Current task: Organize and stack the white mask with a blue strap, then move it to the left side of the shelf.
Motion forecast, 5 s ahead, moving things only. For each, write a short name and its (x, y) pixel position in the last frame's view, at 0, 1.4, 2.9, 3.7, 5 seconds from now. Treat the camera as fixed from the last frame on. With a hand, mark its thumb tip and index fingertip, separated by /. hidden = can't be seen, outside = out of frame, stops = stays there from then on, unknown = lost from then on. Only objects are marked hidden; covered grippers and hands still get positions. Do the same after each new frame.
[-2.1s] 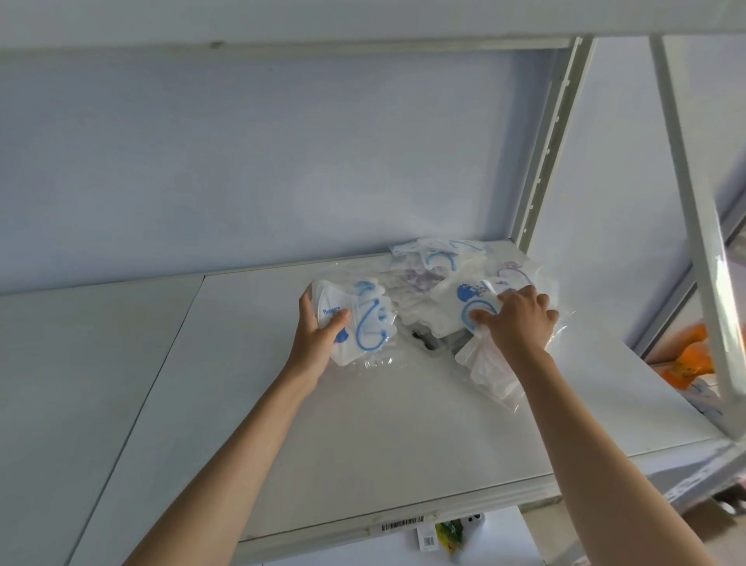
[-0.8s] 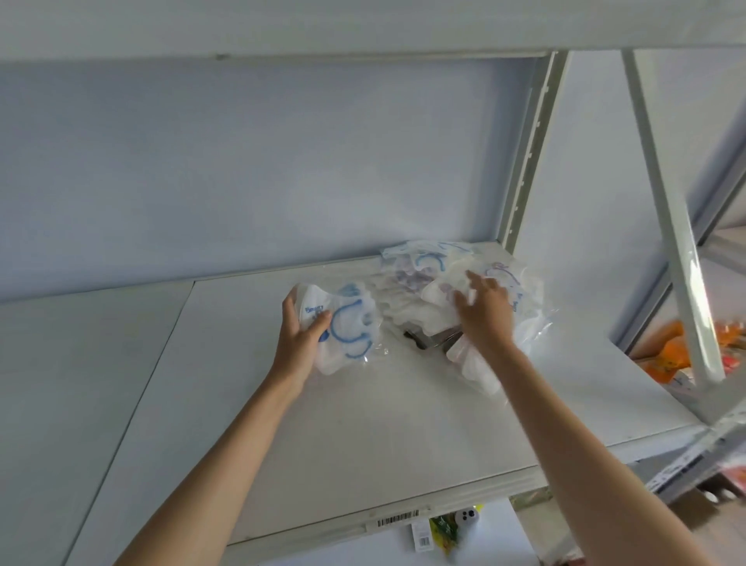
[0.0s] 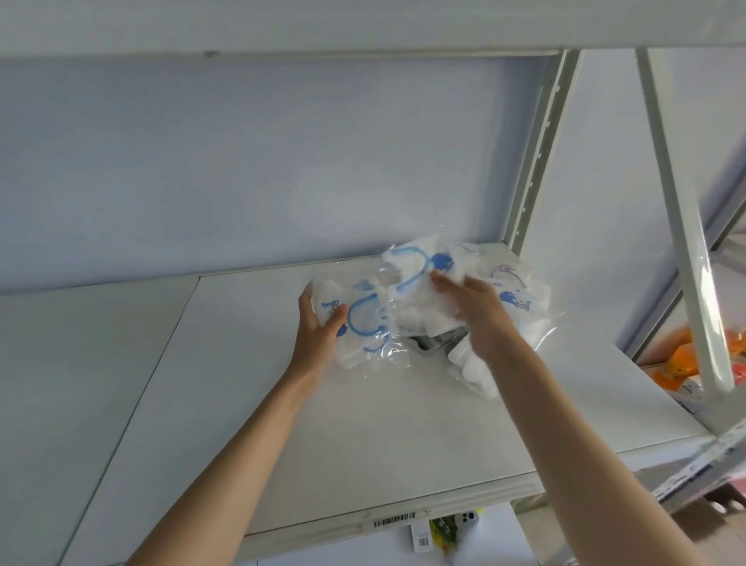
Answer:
stack of wrapped white masks with blue straps: (353, 322) (321, 325) (351, 312) (341, 320) (342, 313)
wrapped white mask with blue strap: (417, 271) (376, 327) hidden hidden hidden
wrapped white mask with blue strap: hidden hidden (470, 290) (377, 319) hidden
wrapped white mask with blue strap: (513, 302) (513, 302) (513, 302) (513, 302) (486, 301)
left hand: (343, 305)/(318, 279) (311, 305)/(291, 284) (337, 297)/(325, 272) (348, 313)/(323, 277) (335, 295)/(305, 272)
right hand: (432, 275)/(437, 283) (401, 303)/(399, 292) (503, 280)/(509, 277) (368, 279)/(383, 240) (502, 310)/(547, 315)

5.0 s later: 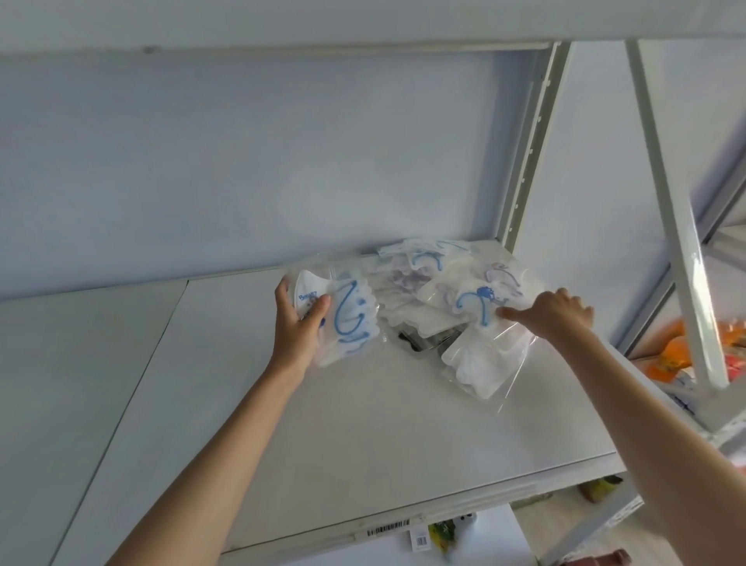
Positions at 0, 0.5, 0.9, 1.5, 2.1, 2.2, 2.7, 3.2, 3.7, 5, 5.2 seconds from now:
stack of wrapped white masks with blue straps: (333, 315) (330, 317) (341, 315) (319, 316) (343, 312) (335, 305) (335, 321) (338, 303) (334, 271) (319, 293) (315, 295)
wrapped white mask with blue strap: (479, 301) (478, 287) (419, 306) (343, 310) hidden hidden hidden hidden hidden hidden hidden
wrapped white mask with blue strap: hidden hidden hidden hidden hidden hidden hidden hidden (422, 257) (428, 280) (424, 285)
left hand: (325, 298)/(295, 275) (320, 298)/(287, 274) (330, 293)/(306, 269) (327, 304)/(290, 270) (320, 298)/(320, 297) (316, 292)/(312, 293) (311, 322)/(305, 293) (320, 310)/(314, 303) (328, 279)/(315, 272) (311, 296)/(298, 292) (306, 299)/(293, 294)
right hand: (496, 309)/(541, 312) (513, 281)/(520, 272) (433, 258)/(420, 253) (375, 278)/(381, 279) (346, 295)/(368, 287) (339, 311)/(360, 285) (339, 348)/(367, 313) (340, 332)/(368, 310) (436, 237)/(441, 252) (436, 272)/(467, 274) (423, 287)/(457, 277)

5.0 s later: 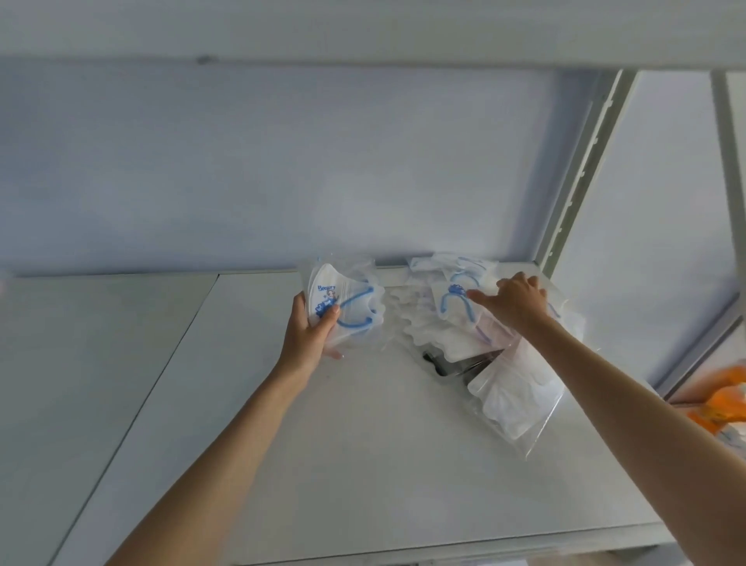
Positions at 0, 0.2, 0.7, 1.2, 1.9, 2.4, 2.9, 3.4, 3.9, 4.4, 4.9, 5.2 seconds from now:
stack of wrapped white masks with blue straps: (345, 303) (341, 306) (343, 308) (350, 316) (352, 297) (348, 296) (339, 308) (349, 301) (365, 303) (368, 302) (359, 312) (355, 312)
wrapped white mask with blue strap: (458, 300) (453, 304) (440, 316) (384, 324) hidden hidden hidden hidden hidden hidden hidden hidden
wrapped white mask with blue strap: hidden hidden hidden hidden (459, 275) (469, 285) (464, 306) (392, 289) (382, 293) (416, 318) (395, 312) (387, 315)
left hand: (336, 306)/(324, 300) (331, 309)/(319, 302) (335, 307)/(322, 297) (361, 328)/(346, 304) (345, 300)/(329, 284) (341, 296)/(327, 284) (331, 308)/(316, 295) (353, 303)/(337, 290) (347, 289)/(350, 283) (366, 294)/(362, 286) (368, 316)/(358, 295) (355, 334)/(366, 301)
right hand: (468, 293)/(500, 298) (452, 307)/(489, 300) (447, 298)/(445, 270) (382, 299)/(410, 267) (471, 262)/(480, 251) (466, 290)/(483, 300) (460, 304)/(471, 290) (407, 285)/(410, 296) (392, 287)/(405, 300) (404, 307)/(403, 273) (398, 309)/(417, 281) (388, 309)/(407, 265)

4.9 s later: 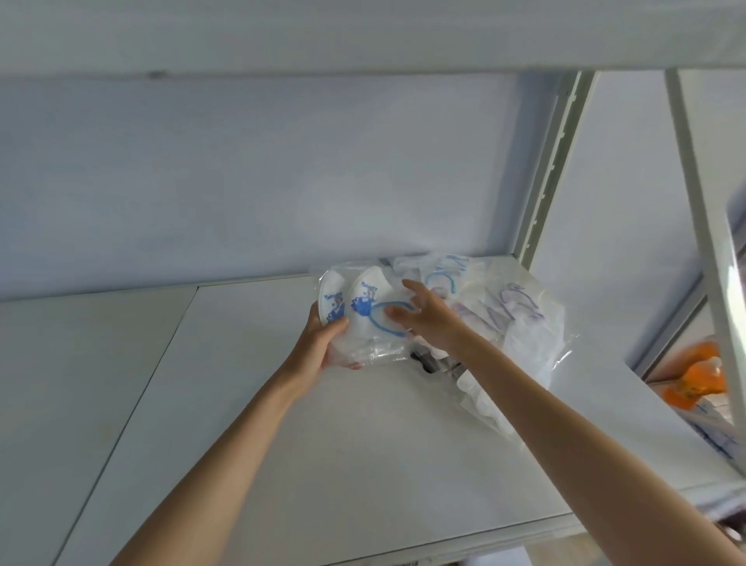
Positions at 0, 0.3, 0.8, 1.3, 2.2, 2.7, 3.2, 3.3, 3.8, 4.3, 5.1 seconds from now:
stack of wrapped white masks with blue straps: (345, 315) (341, 316) (349, 318) (371, 327) (338, 325) (333, 345) (326, 348) (326, 348) (347, 327) (322, 306) (334, 309)
wrapped white mask with blue strap: (438, 279) (438, 279) (438, 279) (438, 279) (414, 269) (412, 313) (358, 324) (355, 330) hidden hidden hidden
wrapped white mask with blue strap: hidden hidden hidden hidden hidden hidden hidden hidden hidden (438, 270) (446, 299)
left hand: (354, 319)/(343, 299) (342, 338)/(351, 304) (327, 292)/(362, 305) (341, 292)/(355, 312) (311, 299)/(311, 313) (306, 321)/(304, 333) (292, 314)/(294, 327) (292, 313)/(295, 326) (330, 304)/(324, 311) (314, 294)/(301, 296) (325, 297)/(312, 300)
right hand: (384, 310)/(401, 281) (374, 310)/(390, 266) (381, 306)/(405, 265) (371, 309)/(409, 267) (424, 280)/(426, 282) (432, 305)/(434, 303) (396, 326)/(387, 306) (395, 328)/(382, 309) (367, 313)/(383, 285) (437, 265)/(446, 253) (439, 303)/(480, 306)

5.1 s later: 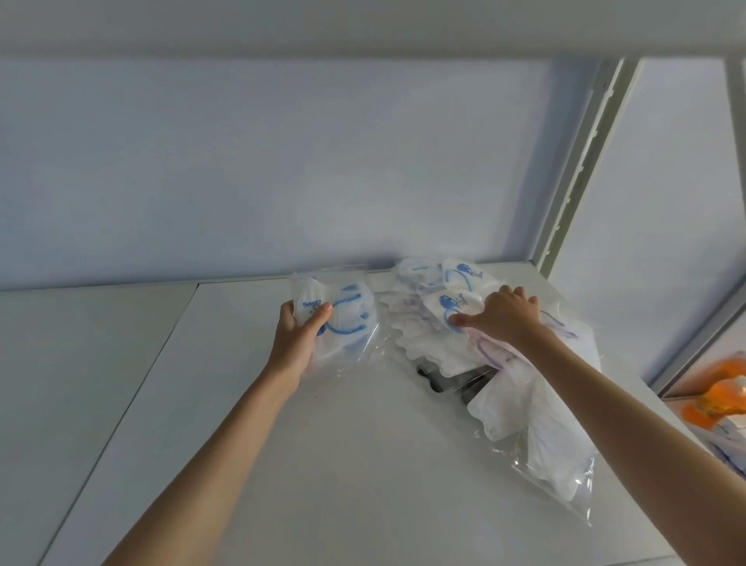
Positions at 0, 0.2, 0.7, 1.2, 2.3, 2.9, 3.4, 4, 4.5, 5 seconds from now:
stack of wrapped white masks with blue straps: (336, 317) (328, 320) (323, 323) (334, 326) (341, 307) (335, 309) (330, 322) (334, 326) (327, 333) (318, 334)
wrapped white mask with blue strap: (457, 309) (448, 310) (457, 295) (374, 338) hidden hidden hidden hidden hidden hidden
wrapped white mask with blue strap: (464, 277) (464, 277) (464, 277) (464, 277) (443, 272) (457, 295) (456, 295) (402, 310) (401, 311) (363, 340)
left hand: (326, 304)/(313, 307) (318, 306)/(304, 308) (312, 306)/(298, 309) (323, 306)/(316, 309) (339, 301)/(322, 293) (333, 296)/(315, 291) (325, 311)/(306, 305) (328, 309)/(312, 307) (319, 319)/(301, 320) (310, 315)/(304, 314)
right hand: (449, 314)/(493, 318) (442, 315)/(468, 298) (468, 286)/(485, 265) (380, 328)/(382, 295) (449, 254)/(451, 253) (456, 303)/(492, 304) (450, 311)/(471, 278) (412, 311)/(408, 279) (412, 302)/(405, 280) (379, 333)/(375, 309)

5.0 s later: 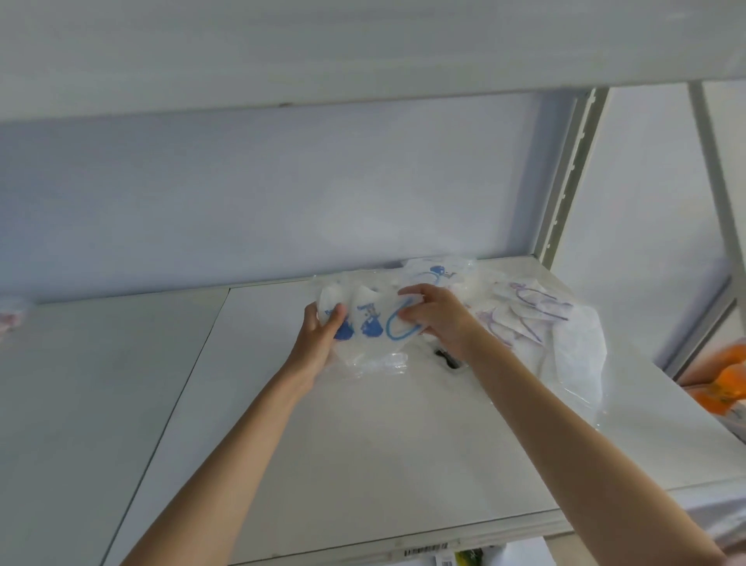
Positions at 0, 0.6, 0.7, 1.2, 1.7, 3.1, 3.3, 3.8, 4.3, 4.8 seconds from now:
stack of wrapped white masks with blue straps: (347, 320) (365, 314) (356, 306) (335, 301) (337, 309) (342, 325) (351, 323) (370, 313) (333, 298) (334, 295)
wrapped white mask with blue strap: (431, 275) (431, 275) (431, 275) (431, 277) (425, 274) (377, 322) (380, 326) hidden hidden hidden
wrapped white mask with blue strap: hidden hidden hidden hidden hidden (420, 267) (420, 267) (420, 267) (422, 269) (422, 305)
left hand: (341, 302)/(334, 303) (357, 299)/(350, 297) (351, 297)/(340, 296) (325, 292)/(314, 292) (330, 294)/(318, 296) (344, 313)/(333, 307) (350, 315)/(342, 306) (365, 296)/(350, 298) (331, 285)/(315, 285) (331, 280)/(318, 282)
right hand: (401, 316)/(396, 296) (379, 305)/(401, 282) (396, 280)/(397, 277) (440, 274)/(467, 271) (434, 276)/(435, 268) (398, 310)/(408, 288) (371, 309)/(387, 309) (378, 306)/(403, 285) (418, 266)/(426, 257) (443, 307)/(434, 301)

